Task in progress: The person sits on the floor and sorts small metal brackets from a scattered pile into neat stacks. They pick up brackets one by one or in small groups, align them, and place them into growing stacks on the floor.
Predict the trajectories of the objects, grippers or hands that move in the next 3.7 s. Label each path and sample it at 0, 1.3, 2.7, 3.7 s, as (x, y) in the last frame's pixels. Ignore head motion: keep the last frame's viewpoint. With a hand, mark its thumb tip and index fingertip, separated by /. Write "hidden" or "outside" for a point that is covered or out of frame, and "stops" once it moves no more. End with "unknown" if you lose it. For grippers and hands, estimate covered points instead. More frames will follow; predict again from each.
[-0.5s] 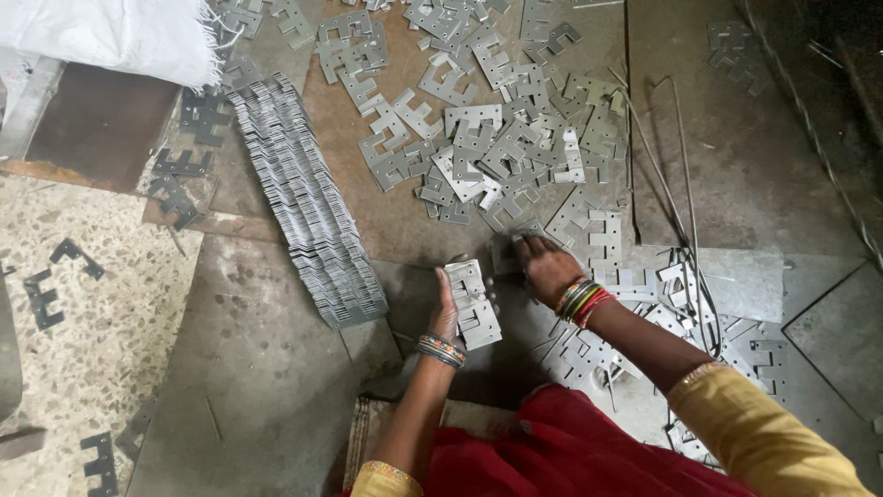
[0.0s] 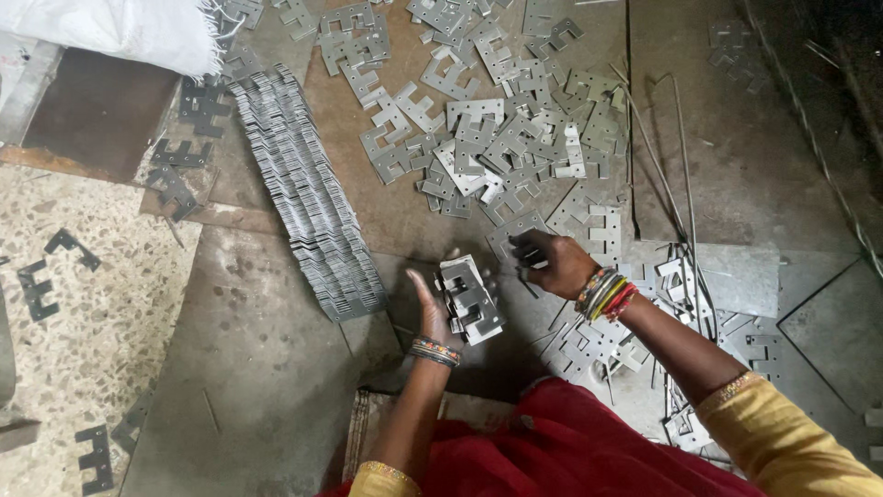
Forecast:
small stack of metal brackets: (470, 300) (476, 303) (489, 311) (518, 327)
grey E-shaped bracket: (604, 233) (603, 229) (485, 299) hidden
left hand: (410, 275)/(462, 260) (433, 269)/(485, 271) (453, 269)/(485, 275) (513, 285)/(538, 304)
right hand: (531, 273)/(513, 245) (603, 236)/(619, 224) (617, 284)/(608, 244) (600, 376)/(572, 343)

